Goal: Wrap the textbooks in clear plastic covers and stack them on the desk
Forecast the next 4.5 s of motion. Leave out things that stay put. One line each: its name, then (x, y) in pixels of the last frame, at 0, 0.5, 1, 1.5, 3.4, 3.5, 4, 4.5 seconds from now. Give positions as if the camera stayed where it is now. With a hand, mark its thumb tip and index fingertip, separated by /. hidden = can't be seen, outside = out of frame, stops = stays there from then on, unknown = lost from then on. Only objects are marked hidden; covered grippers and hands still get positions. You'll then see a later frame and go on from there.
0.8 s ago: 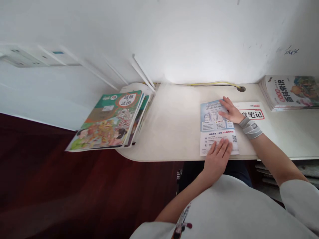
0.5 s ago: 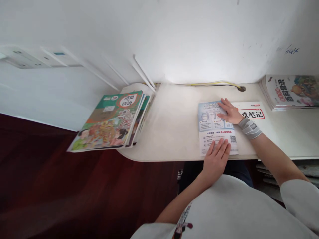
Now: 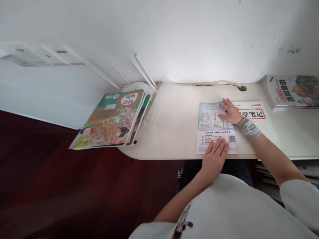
orange Chinese workbook: (233, 127) (232, 127) (232, 127) (233, 127) (259, 131) (262, 129) (254, 125) (241, 122)
clear plastic book cover: (212, 126) (211, 126) (213, 126) (213, 126) (259, 131) (262, 129) (256, 125) (241, 122)
left hand: (221, 154)/(229, 145) (232, 151)/(236, 143) (229, 153)/(233, 144) (188, 134)/(179, 122) (284, 142)/(278, 125) (276, 132)/(271, 119) (228, 106)/(222, 99) (224, 108)/(219, 110)

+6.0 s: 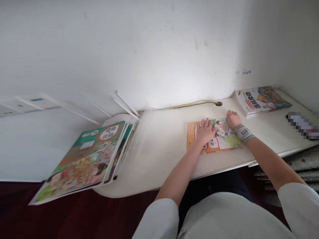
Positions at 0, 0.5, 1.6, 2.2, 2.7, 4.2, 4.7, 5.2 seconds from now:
orange Chinese workbook: (214, 135) (211, 135) (212, 137) (212, 134) (212, 136) (243, 141) hidden hidden
clear plastic book cover: (214, 135) (211, 135) (212, 137) (212, 134) (212, 136) (243, 141) hidden hidden
left hand: (217, 128)/(212, 121) (210, 128)/(208, 120) (190, 126)/(189, 124) (191, 120)/(191, 119) (192, 122)/(189, 124) (210, 135)/(212, 136) (209, 133)/(211, 132) (209, 133)/(212, 133)
right hand: (228, 116)/(228, 115) (203, 125)/(202, 122) (225, 123)/(225, 117) (224, 118)/(223, 117) (226, 116)/(231, 121) (263, 149)/(262, 150) unknown

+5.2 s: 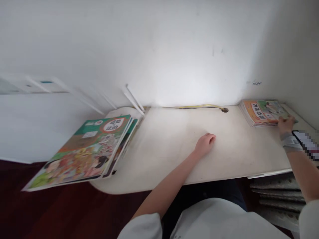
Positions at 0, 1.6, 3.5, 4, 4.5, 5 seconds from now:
green illustrated textbook: (82, 150) (82, 150) (178, 118) (187, 138) (188, 140) (193, 138)
clear plastic book cover: hidden (192, 126) (202, 143) stops
left hand: (214, 138)/(216, 139) (167, 134)/(169, 129) (150, 116)/(152, 108) (172, 134)/(173, 131) (172, 138)/(172, 131) (195, 155)/(190, 130)

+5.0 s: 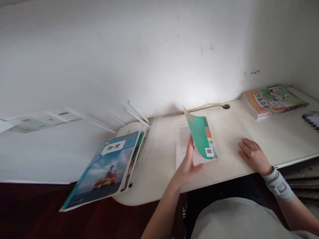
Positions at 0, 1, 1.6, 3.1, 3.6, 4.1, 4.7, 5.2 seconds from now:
green illustrated textbook: (197, 141) (205, 139) (207, 142) (208, 141) (209, 141) (210, 143) stops
left hand: (201, 158)/(193, 133) (235, 151)/(238, 146) (237, 154)/(241, 148) (237, 151)/(239, 146) (238, 150)/(239, 145) (240, 155)/(242, 148) (230, 152)/(234, 146) (233, 153)/(237, 146)
right hand: (240, 151)/(239, 145) (247, 145)/(242, 140) (246, 146)/(242, 140) (250, 147)/(242, 140) (251, 146)/(243, 137) (246, 146)/(244, 136) (246, 145)/(244, 139) (245, 146)/(244, 139)

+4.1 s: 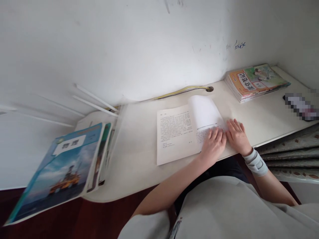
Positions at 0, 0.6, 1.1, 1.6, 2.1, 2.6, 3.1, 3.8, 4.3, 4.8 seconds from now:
green illustrated textbook: (191, 131) (192, 131) (192, 131) (193, 130) (194, 128) (196, 128) (197, 128) (200, 126) stops
left hand: (222, 141)/(224, 134) (212, 139)/(216, 132) (215, 140)/(219, 132) (208, 142)/(214, 130) (212, 140)/(217, 131) (214, 142)/(214, 128) (210, 140)/(216, 130) (213, 138)/(219, 130) (212, 139)/(213, 125) (158, 131)/(157, 131)
right hand: (228, 131)/(226, 122) (228, 131)/(227, 124) (227, 131)/(227, 125) (228, 133)/(233, 122) (227, 134)/(232, 122) (227, 133)/(233, 122) (227, 133)/(233, 122) (228, 133)/(233, 123) (229, 133)/(234, 122) (205, 145)/(203, 136)

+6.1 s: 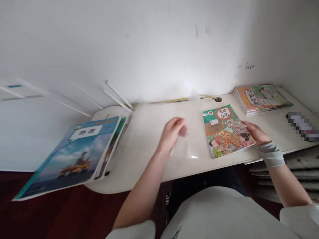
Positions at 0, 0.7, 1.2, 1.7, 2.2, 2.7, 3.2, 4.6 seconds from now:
green illustrated textbook: (227, 130) (226, 131) (226, 130) (225, 131) (220, 130) (219, 131) (215, 133) (219, 133)
clear plastic book cover: (200, 127) (201, 133) (199, 133) (194, 134) (178, 134) (176, 134) (175, 135) (184, 136)
left hand: (186, 121)/(184, 124) (169, 141)/(168, 136) (224, 158)/(214, 141) (221, 158)/(215, 144) (194, 154)/(185, 143) (187, 152)/(185, 144) (189, 153)/(186, 144) (196, 155)/(190, 143)
right hand: (245, 122)/(236, 121) (240, 131)/(240, 125) (242, 130)/(242, 128) (217, 135)/(218, 122) (205, 146)/(202, 133) (203, 147)/(202, 135) (195, 152)/(194, 141) (194, 121)/(195, 115)

